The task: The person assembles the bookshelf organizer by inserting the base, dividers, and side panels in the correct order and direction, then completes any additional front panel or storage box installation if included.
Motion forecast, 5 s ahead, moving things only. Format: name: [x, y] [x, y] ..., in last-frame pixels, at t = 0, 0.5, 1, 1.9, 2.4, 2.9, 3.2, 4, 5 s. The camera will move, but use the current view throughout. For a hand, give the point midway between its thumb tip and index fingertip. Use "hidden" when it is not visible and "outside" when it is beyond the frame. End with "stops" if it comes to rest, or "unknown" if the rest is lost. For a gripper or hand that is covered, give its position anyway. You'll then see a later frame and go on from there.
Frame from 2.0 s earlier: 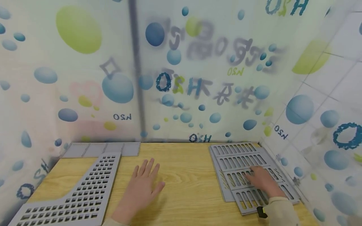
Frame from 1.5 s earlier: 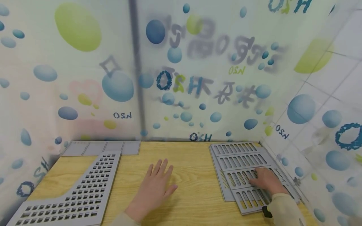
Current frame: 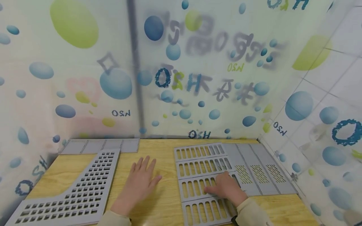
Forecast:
gray slotted base plate: [206, 178] [197, 180] [187, 179] [187, 179] [186, 180] [183, 182] [183, 182] [182, 182] [181, 194]
gray L-shaped lattice divider: [84, 190] [84, 190] [84, 190] [84, 190] [84, 190] [85, 189] [86, 188] [103, 172] [130, 149]
left hand: [155, 167] [151, 166] [151, 166] [122, 172] [101, 175] unknown
right hand: [209, 190] [201, 191] [193, 192] [209, 180] [208, 178] [206, 181] [206, 179] [199, 173] [200, 191]

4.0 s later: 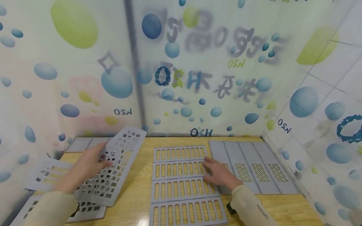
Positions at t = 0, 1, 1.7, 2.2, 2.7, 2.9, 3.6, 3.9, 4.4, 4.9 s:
gray slotted base plate: [183, 180] [181, 191] stops
gray L-shaped lattice divider: [105, 169] [130, 147] [138, 138] [139, 139] [137, 139] [143, 141] [146, 138] [151, 138] [173, 139] [182, 138]
left hand: [107, 152] [126, 137] [134, 133] [134, 135] [131, 141] [136, 142] [118, 146] [120, 147] [141, 147] [151, 147]
right hand: [200, 171] [200, 189] [199, 171] [199, 171] [198, 172] [197, 172] [202, 158] [201, 157] [201, 158] [204, 156]

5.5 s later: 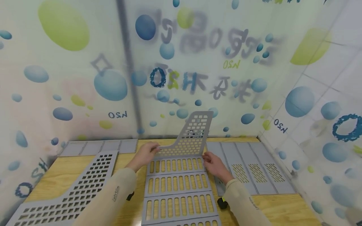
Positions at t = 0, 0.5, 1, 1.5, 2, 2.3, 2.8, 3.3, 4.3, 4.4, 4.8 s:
gray L-shaped lattice divider: [82, 192] [82, 192] [83, 188] [85, 184] [105, 167] [119, 153] [125, 151] [127, 151] [139, 152] [143, 151] [157, 150]
left hand: [156, 149] [116, 156] unknown
right hand: [201, 158] [202, 183] [202, 182] [204, 176] [202, 175] [202, 175] [202, 175] [199, 169] stops

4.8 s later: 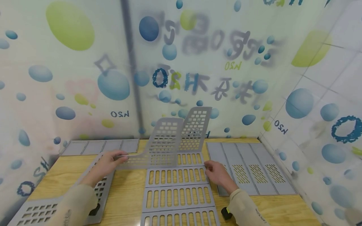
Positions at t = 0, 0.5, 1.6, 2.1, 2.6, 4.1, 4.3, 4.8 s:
gray slotted base plate: [178, 186] [177, 186] [176, 186] [176, 183] [175, 176] stops
gray L-shaped lattice divider: [159, 149] [178, 148] [188, 143] stops
gray L-shaped lattice divider: [84, 191] [84, 191] [84, 191] [85, 192] [89, 185] [123, 159] [137, 158] [141, 158]
left hand: [126, 158] [144, 159] [137, 155] [84, 181] [86, 174] [123, 155] [133, 158] [107, 165]
right hand: [202, 167] [202, 165] [203, 176] [204, 177] [202, 176] stops

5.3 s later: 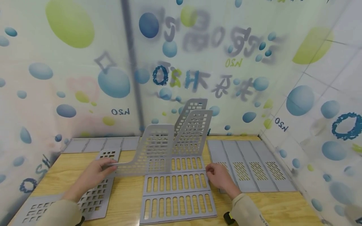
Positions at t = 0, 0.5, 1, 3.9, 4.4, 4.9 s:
gray slotted base plate: [176, 173] [175, 174] [176, 174] [177, 174] [174, 167] [174, 166]
gray L-shaped lattice divider: [151, 156] [168, 157] [170, 157] [186, 144] stops
gray L-shaped lattice divider: [89, 190] [89, 190] [89, 190] [91, 183] [106, 170] [122, 162]
left hand: [115, 168] [131, 169] [135, 168] [92, 175] [108, 156] [121, 153]
right hand: [203, 172] [204, 172] [205, 171] [206, 181] [201, 172] [200, 172]

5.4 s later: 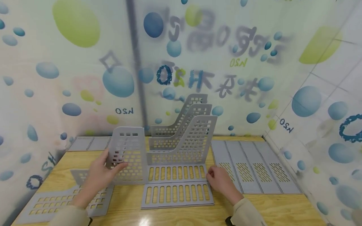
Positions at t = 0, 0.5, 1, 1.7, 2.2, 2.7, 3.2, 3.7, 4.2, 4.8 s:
gray L-shaped lattice divider: [123, 163] [150, 165] [153, 165] [191, 164] [192, 163] [191, 160] stops
gray L-shaped lattice divider: [89, 192] [89, 192] [89, 192] [89, 192] [89, 192] [92, 187] [94, 185] [116, 175] stops
left hand: [121, 160] [144, 166] [119, 171] [153, 175] [147, 171] unknown
right hand: [205, 175] [205, 177] [205, 177] [206, 179] [208, 184] [205, 190] [203, 185] [203, 185] [203, 185] [206, 188]

